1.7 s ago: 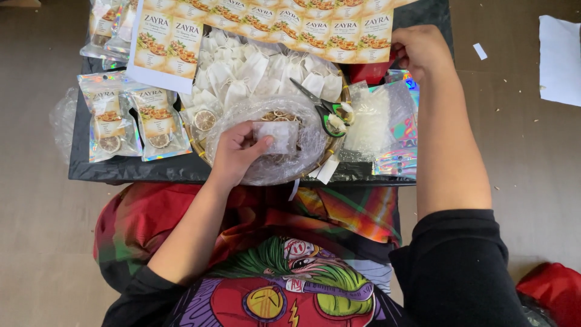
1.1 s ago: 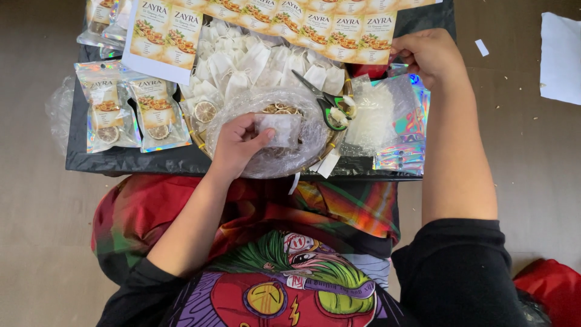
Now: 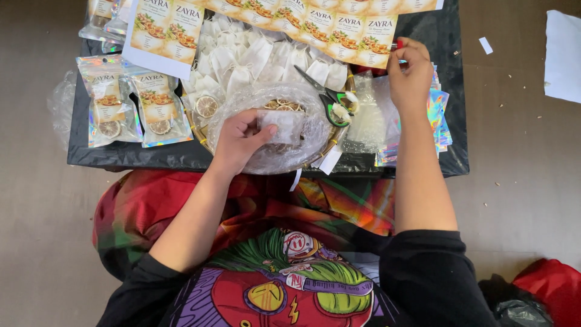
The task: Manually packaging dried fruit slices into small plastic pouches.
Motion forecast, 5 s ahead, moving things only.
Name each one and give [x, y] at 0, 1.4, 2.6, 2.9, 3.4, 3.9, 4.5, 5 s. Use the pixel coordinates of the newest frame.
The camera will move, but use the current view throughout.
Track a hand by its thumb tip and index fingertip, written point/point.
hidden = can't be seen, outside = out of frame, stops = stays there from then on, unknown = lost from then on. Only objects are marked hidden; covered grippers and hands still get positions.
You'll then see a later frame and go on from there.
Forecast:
left hand: [274, 127]/[272, 128] [275, 129]/[259, 135] [276, 127]/[268, 131] [272, 127]/[273, 116] [269, 123]/[278, 115] [269, 124]/[277, 114] [272, 123]/[276, 120] [273, 121]/[247, 133]
right hand: [395, 56]/[389, 61] [395, 56]/[392, 63] [322, 109]/[338, 81] [277, 132]/[272, 92] [279, 135]/[268, 85] [275, 130]/[268, 81] [285, 109]/[280, 104] [283, 130]/[272, 131]

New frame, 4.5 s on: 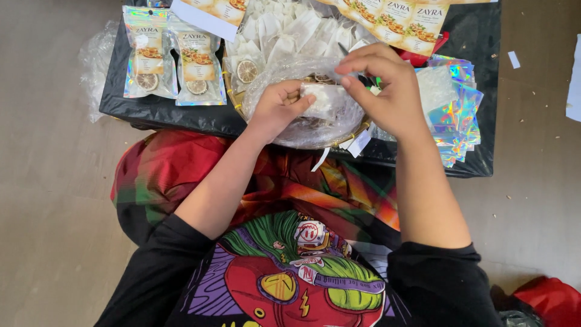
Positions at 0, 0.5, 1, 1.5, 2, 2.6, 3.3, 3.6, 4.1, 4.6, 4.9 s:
left hand: [314, 97]/[318, 94] [314, 96]/[287, 103] [314, 97]/[289, 105] [315, 97]/[289, 104] [315, 97]/[288, 103] [314, 97]/[289, 104] [315, 98]/[288, 104] [314, 98]/[287, 104] [314, 97]/[290, 106] stops
right hand: [342, 77]/[338, 70] [329, 102]/[318, 102] [333, 105]/[325, 102] [335, 104]/[327, 92] [334, 102]/[328, 91] [333, 104]/[327, 93] [333, 103]/[325, 92] [333, 100]/[325, 90] [331, 100]/[322, 89] [332, 101]/[326, 92] [333, 100]/[328, 92]

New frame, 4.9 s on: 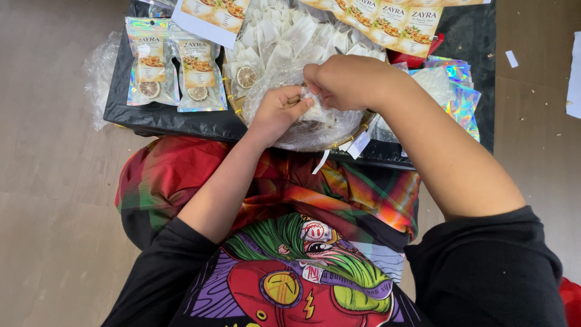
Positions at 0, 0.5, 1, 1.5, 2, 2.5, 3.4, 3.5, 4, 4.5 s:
left hand: [312, 100]/[289, 109] [312, 101]/[297, 111] [312, 100]/[290, 110] [311, 101]/[302, 111] [310, 100]/[290, 110] [314, 101]/[295, 112] [312, 100]/[317, 98] [312, 99]/[310, 104] [310, 98]/[314, 99] [309, 99]/[308, 91]
right hand: [330, 102]/[325, 94] [329, 102]/[322, 93] [327, 100]/[316, 89] [316, 103]/[312, 86] [317, 106]/[314, 82] [318, 106]/[313, 85] [322, 110]/[330, 82] [326, 107]/[335, 79] [327, 104]/[335, 78] [326, 100]/[331, 96]

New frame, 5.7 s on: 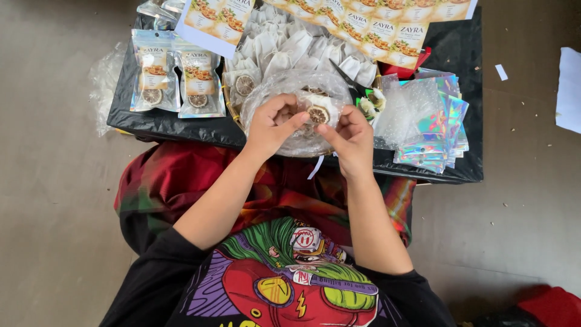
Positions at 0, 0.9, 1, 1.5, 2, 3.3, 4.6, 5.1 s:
small clear pouch with tea bag and dried citrus slice: [317, 112] [273, 96] [254, 76] [234, 87] [243, 84] stops
small clear dotted plastic pouch: hidden hidden hidden hidden hidden [421, 96] [439, 95] [407, 104]
left hand: [305, 117]/[300, 106] [259, 101]/[253, 90] [242, 84]/[232, 74] [243, 73]/[228, 53] [252, 75]/[244, 56] [377, 143]/[380, 137] [384, 159]/[393, 134] [355, 135]/[364, 123]
right hand: [321, 124]/[332, 112] [307, 115]/[320, 85] [311, 117]/[316, 94] [313, 127]/[311, 116] [312, 127]/[311, 114] [416, 106]/[417, 97] [460, 96]/[474, 97] [421, 100]/[443, 86]

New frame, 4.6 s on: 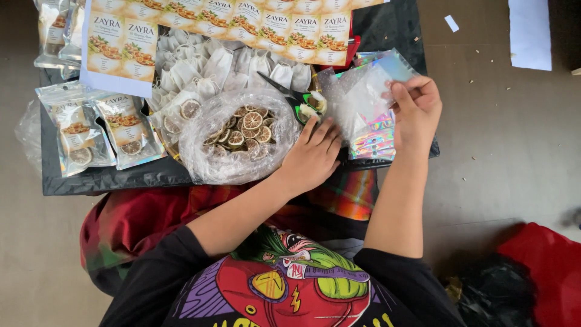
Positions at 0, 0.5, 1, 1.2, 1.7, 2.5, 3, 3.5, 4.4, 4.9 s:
small clear dotted plastic pouch: [377, 88] [342, 110] [274, 127] [259, 129] [245, 143] [239, 143] [238, 139] [238, 144] [243, 152] [244, 149]
left hand: [338, 161]/[340, 136] [299, 152]/[302, 141] [257, 140]/[254, 132] [242, 142]/[241, 134] [233, 147]/[233, 138] [231, 142]/[233, 132] [229, 143]/[227, 134] [226, 144]/[228, 137] [246, 170]/[244, 118] [255, 163]/[254, 130]
right hand: [397, 86]/[409, 86] [355, 105]/[373, 87] [308, 109]/[322, 92] [276, 131]/[275, 121] [250, 132]/[252, 126] [246, 133]/[244, 135] [252, 137]/[248, 136] [250, 145]/[247, 137] [259, 154]/[254, 154] [256, 157]/[238, 146]

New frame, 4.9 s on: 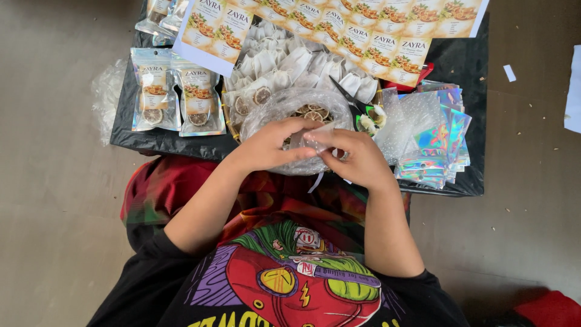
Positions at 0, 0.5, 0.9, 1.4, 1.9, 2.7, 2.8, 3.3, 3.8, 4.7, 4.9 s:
small clear dotted plastic pouch: [310, 141] [307, 141] [306, 142] [302, 133] [293, 127] [292, 127] [293, 126] [291, 129] [294, 132] stops
white tea bag: hidden hidden hidden hidden [304, 69] [323, 73] [333, 84] [318, 120] [308, 128] [297, 130] [296, 130]
left hand: [318, 155]/[321, 125] [315, 166]/[316, 125] [316, 168]/[319, 124] [312, 157]/[311, 114] [305, 147]/[298, 108] [306, 148]/[298, 108] [307, 149]/[297, 107] [308, 148]/[295, 108] [310, 151]/[298, 108] [312, 152]/[298, 104] [310, 152]/[295, 104]
right hand: [318, 151]/[307, 137] [319, 151]/[309, 143] [318, 155]/[306, 143] [317, 147]/[305, 144] [311, 68]/[315, 55] [329, 72]/[339, 61] [340, 83]/[353, 73] [323, 126]/[337, 113] [316, 133]/[320, 117] [301, 139]/[303, 124] [304, 136]/[307, 124]

